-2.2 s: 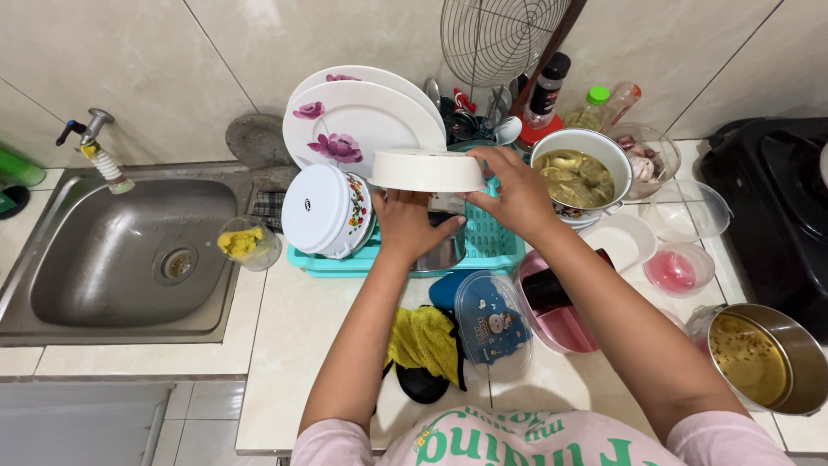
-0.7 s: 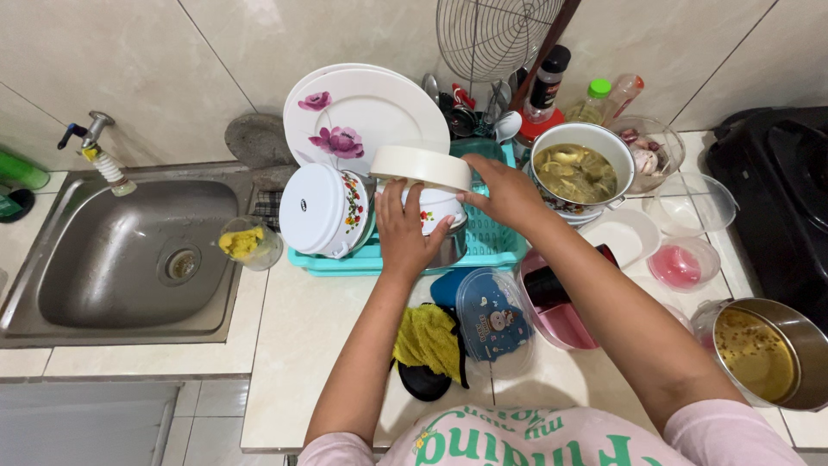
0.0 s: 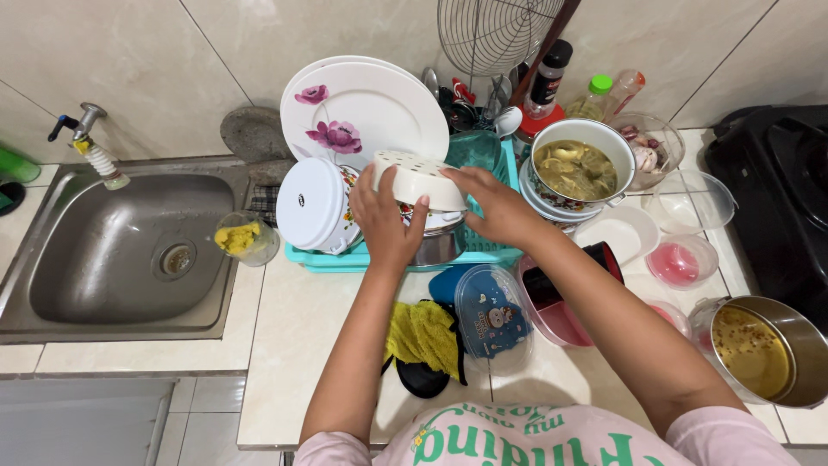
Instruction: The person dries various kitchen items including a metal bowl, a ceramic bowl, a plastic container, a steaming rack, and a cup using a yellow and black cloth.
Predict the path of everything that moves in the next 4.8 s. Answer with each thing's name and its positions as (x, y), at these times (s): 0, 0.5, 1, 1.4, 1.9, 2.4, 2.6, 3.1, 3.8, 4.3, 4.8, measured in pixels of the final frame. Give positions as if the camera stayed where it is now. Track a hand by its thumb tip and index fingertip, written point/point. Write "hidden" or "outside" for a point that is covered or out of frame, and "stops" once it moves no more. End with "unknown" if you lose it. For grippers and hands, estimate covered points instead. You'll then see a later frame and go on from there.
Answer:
black cup with red interior: (546, 287) (546, 287) (559, 272) (531, 298) (430, 345) (415, 351) (401, 354) (377, 349) (348, 369) (425, 289) (449, 303)
black cup with red interior: hidden hidden (601, 271) (571, 299) (591, 289) (508, 282) (554, 269) (550, 289) (551, 282) stops
yellow and black cloth: (424, 344) (424, 344) (424, 344) (424, 344) (424, 344) (424, 344) (424, 344) (424, 344) (392, 367) (385, 443) (448, 403)
left hand: (425, 199)/(387, 173) (432, 222)/(400, 186) (459, 312)/(444, 288) (521, 362)/(504, 306) (451, 380)/(420, 318) (383, 323)/(435, 333) (369, 328)/(426, 335) (340, 330)/(400, 320) (310, 358)/(363, 338) (422, 300)/(428, 284) (425, 284)/(466, 271)
right hand: (466, 218)/(445, 169) (510, 240)/(506, 186) (583, 293)/(592, 296) (558, 341)/(562, 335) (633, 319)/(623, 308) (537, 285)/(514, 280) (607, 272)/(582, 260) (539, 313)/(548, 286) (410, 338)/(398, 316) (424, 369)/(420, 335) (484, 356)/(503, 330)

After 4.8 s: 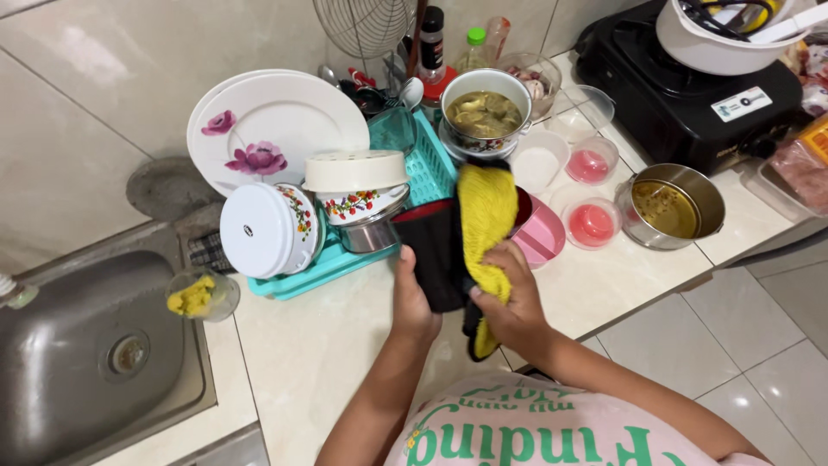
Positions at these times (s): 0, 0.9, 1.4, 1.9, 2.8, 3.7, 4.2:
black cup with red interior: (432, 254) (434, 247) (451, 249) (461, 289) (443, 273) (377, 249) (392, 234)
yellow and black cloth: (485, 239) (479, 293) (493, 270) (495, 325) (466, 251) (427, 315) (362, 290)
left hand: (404, 248)/(434, 226) (415, 242)/(410, 210) (409, 233)/(423, 224) (491, 330)/(439, 251) (476, 309)/(447, 238) (396, 277)/(351, 226) (383, 253)/(360, 222)
right hand: (478, 287)/(486, 258) (472, 272)/(480, 236) (500, 252)/(502, 218) (462, 252)/(443, 255) (464, 272)/(475, 250) (417, 329)/(417, 284) (446, 216)/(414, 216)

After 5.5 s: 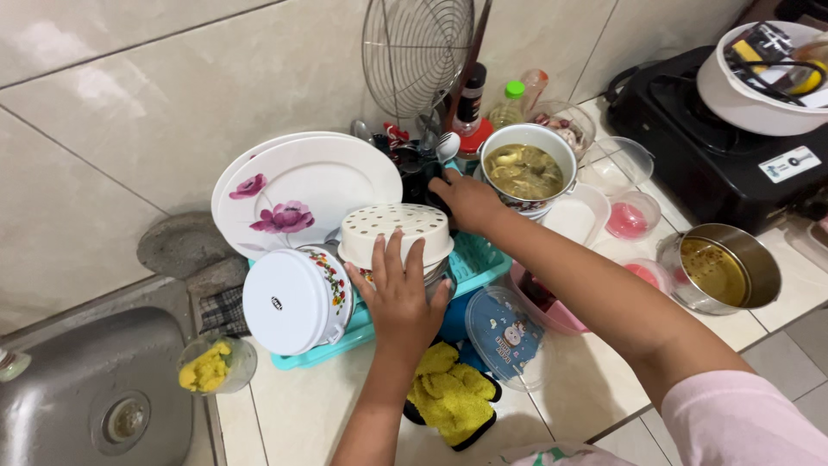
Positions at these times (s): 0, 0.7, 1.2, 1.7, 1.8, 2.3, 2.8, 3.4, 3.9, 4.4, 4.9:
black cup with red interior: (538, 289) (553, 271) (464, 357) (190, 414) (179, 411) (366, 389) (436, 355) (486, 340) (482, 345) (486, 333) (489, 348)
yellow and black cloth: (452, 393) (452, 393) (452, 393) (407, 408) (400, 402) (419, 380) (450, 355) (543, 334) (531, 366) (546, 353) (572, 359)
left hand: (446, 282)/(420, 242) (522, 367)/(510, 328) (494, 405)/(437, 321) (133, 442)/(177, 385) (119, 444)/(165, 385) (346, 388)/(348, 345) (414, 339)/(404, 308) (445, 328)/(482, 303) (466, 363)/(454, 294) (466, 348)/(454, 291) (520, 392)/(481, 307)
right hand: (447, 213)/(433, 185) (559, 306)/(560, 290) (503, 399)/(494, 380) (436, 434)/(405, 385) (436, 420)/(405, 382) (439, 365)/(429, 318) (462, 359)/(448, 321) (528, 319)/(528, 284) (515, 362)/(523, 324) (545, 336)/(537, 303) (569, 345)/(564, 292)

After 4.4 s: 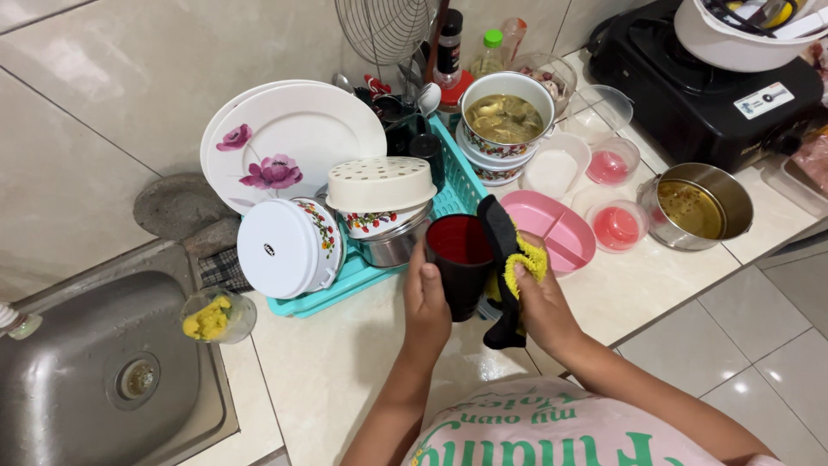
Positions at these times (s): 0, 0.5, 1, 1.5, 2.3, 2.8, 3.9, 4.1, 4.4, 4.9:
black cup with red interior: (461, 263) (465, 277) (486, 298) (456, 271) (446, 281) (395, 286) (432, 136) (415, 131) (417, 141) (424, 150)
yellow and black cloth: (514, 272) (529, 265) (516, 272) (495, 264) (499, 261) (462, 307) (423, 333) stops
clear plastic lid with cartoon print: (489, 304) (489, 304) (489, 304) (489, 304) (489, 304) (489, 304) (489, 304) (489, 304) (489, 304) (479, 270)
left hand: (439, 270)/(431, 229) (494, 313)/(454, 237) (505, 325)/(482, 257) (481, 298)/(449, 233) (479, 310)/(437, 240) (433, 310)/(358, 265) (427, 296)/(412, 271) (424, 299)/(411, 276) (417, 295)/(404, 274) (450, 276)/(435, 260)
right hand: (518, 266)/(512, 239) (536, 267)/(531, 218) (507, 281)/(510, 224) (495, 285)/(485, 232) (521, 253)/(512, 237) (479, 301)/(472, 286) (455, 158)/(435, 109) (436, 148)/(404, 105) (429, 150)/(417, 121) (490, 236)/(492, 223)

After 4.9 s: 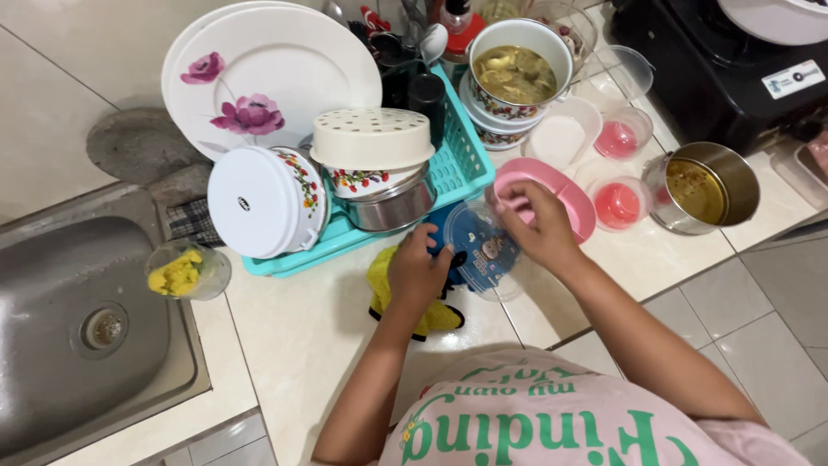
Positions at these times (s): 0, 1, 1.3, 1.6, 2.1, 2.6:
yellow and black cloth: (417, 300) (430, 310) (398, 322) (421, 284) (439, 338) (542, 223)
clear plastic lid with cartoon print: (488, 249) (423, 238) (354, 270) (313, 288) (495, 242) (449, 272)
left hand: (451, 247)/(435, 229) (394, 251)/(380, 256) (335, 294)/(322, 292) (306, 321)/(299, 328) (456, 311)/(457, 291) (428, 311)/(382, 249)
right hand: (498, 209)/(501, 194) (464, 290)/(462, 274) (412, 338)/(394, 292) (434, 266)/(425, 236) (446, 318)/(434, 275) (530, 187)/(535, 155)

